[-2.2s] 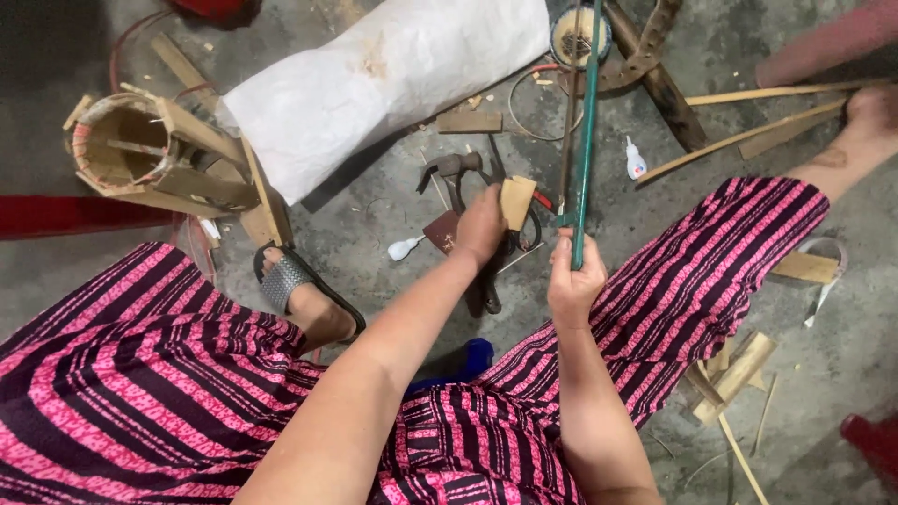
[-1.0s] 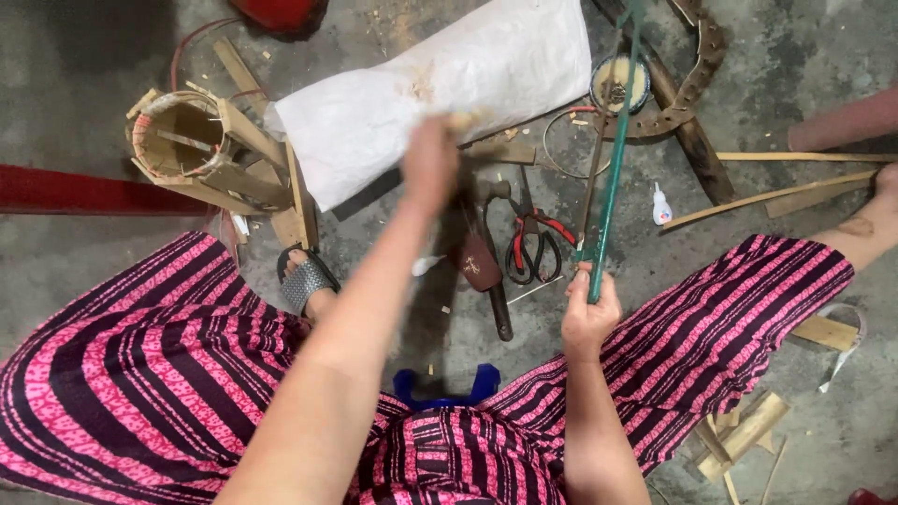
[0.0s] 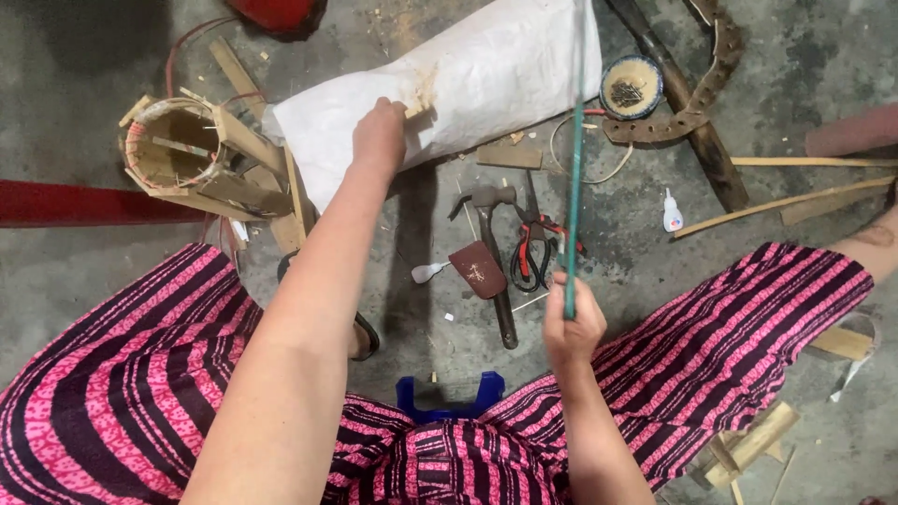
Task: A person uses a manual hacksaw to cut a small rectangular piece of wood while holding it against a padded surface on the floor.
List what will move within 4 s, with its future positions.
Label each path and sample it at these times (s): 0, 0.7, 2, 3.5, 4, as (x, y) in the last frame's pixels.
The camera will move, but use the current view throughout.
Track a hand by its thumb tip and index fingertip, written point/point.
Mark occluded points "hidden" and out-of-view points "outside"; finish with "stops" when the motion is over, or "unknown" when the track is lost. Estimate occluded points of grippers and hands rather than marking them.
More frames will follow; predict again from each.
green hacksaw: (577, 157) (408, 101) (397, 59) (413, 104) (397, 63)
left hand: (393, 125)/(398, 115) (390, 114)/(398, 121) (390, 104)/(397, 116) (392, 108)/(399, 117) (387, 101)/(393, 112)
right hand: (556, 285)/(552, 276) (444, 221)/(444, 217) (420, 175)/(424, 174) (437, 232)/(443, 228) (426, 177)/(431, 178)

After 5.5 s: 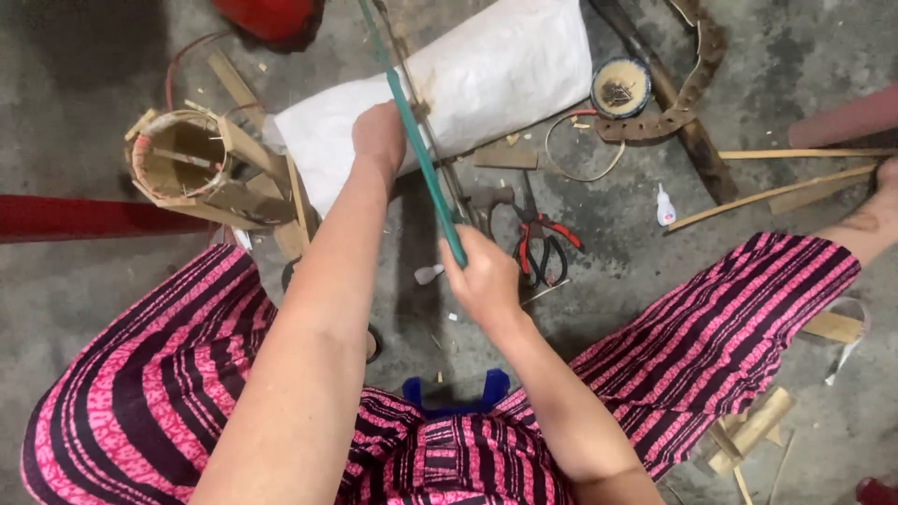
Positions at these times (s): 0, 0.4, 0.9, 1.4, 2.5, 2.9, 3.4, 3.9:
green hacksaw: (411, 121) (398, 88) (444, 115) (439, 109) (417, 115) (413, 97) stops
left hand: (393, 122)/(397, 125) (384, 120)/(384, 120) (386, 131)/(389, 116) (400, 96)/(396, 114) (407, 99)/(400, 108) (407, 100)/(400, 109) (394, 98)/(398, 117) (398, 102)/(396, 119)
right hand: (439, 244)/(447, 239) (429, 204)/(436, 200) (473, 234)/(472, 221) (467, 223)/(465, 213) (449, 236)/(451, 218) (444, 218)/(446, 200) (438, 215)/(442, 210) (436, 216)/(440, 212)

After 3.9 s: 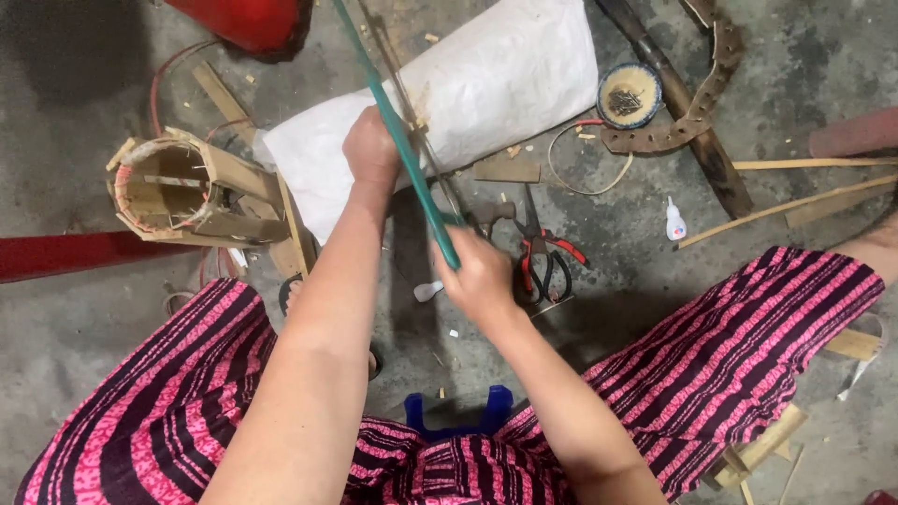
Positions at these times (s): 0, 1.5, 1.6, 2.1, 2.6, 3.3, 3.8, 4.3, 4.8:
green hacksaw: (397, 121) (400, 106) (393, 98) (397, 99) (404, 117) (389, 101) (398, 105) (413, 99) (398, 144)
small rectangular wood piece: (418, 129) hidden hidden hidden (420, 138) (418, 137) (422, 155) (420, 140) (424, 139)
left hand: (390, 112)/(389, 129) (388, 113)/(388, 136) (387, 109)/(388, 133) (393, 113)/(390, 135) (396, 111)/(395, 134) (402, 120)/(394, 136) (397, 113)/(397, 139) (391, 109)/(384, 105) (396, 131)/(375, 103)
right hand: (434, 243)/(437, 237) (438, 216)/(441, 209) (429, 212)/(434, 204) (436, 208)/(435, 203) (445, 230)/(449, 223) (429, 207)/(433, 201) (434, 210)/(435, 204) (449, 194)/(448, 182) (447, 259)/(451, 242)

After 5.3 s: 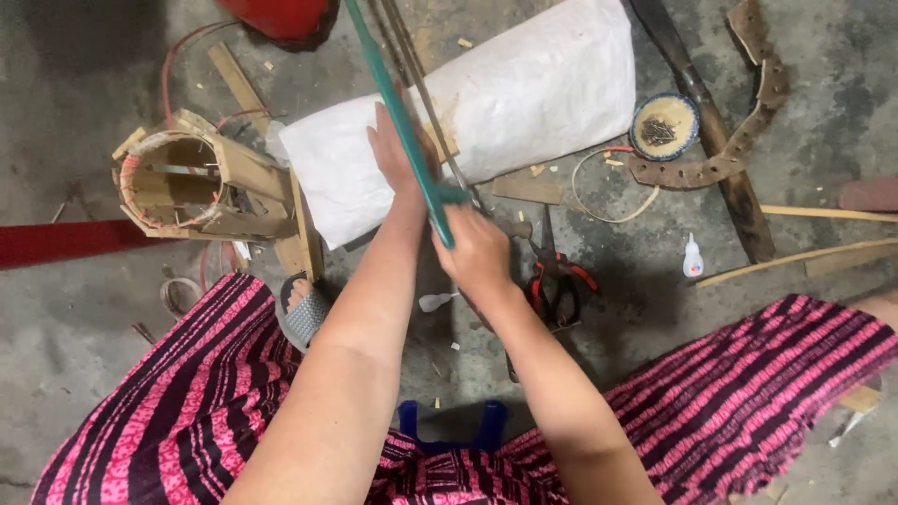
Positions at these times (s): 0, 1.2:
green hacksaw: (400, 101) (438, 164)
left hand: (409, 124)/(397, 100) (420, 102)/(404, 76)
right hand: (434, 223)/(443, 214) (474, 306)/(477, 290)

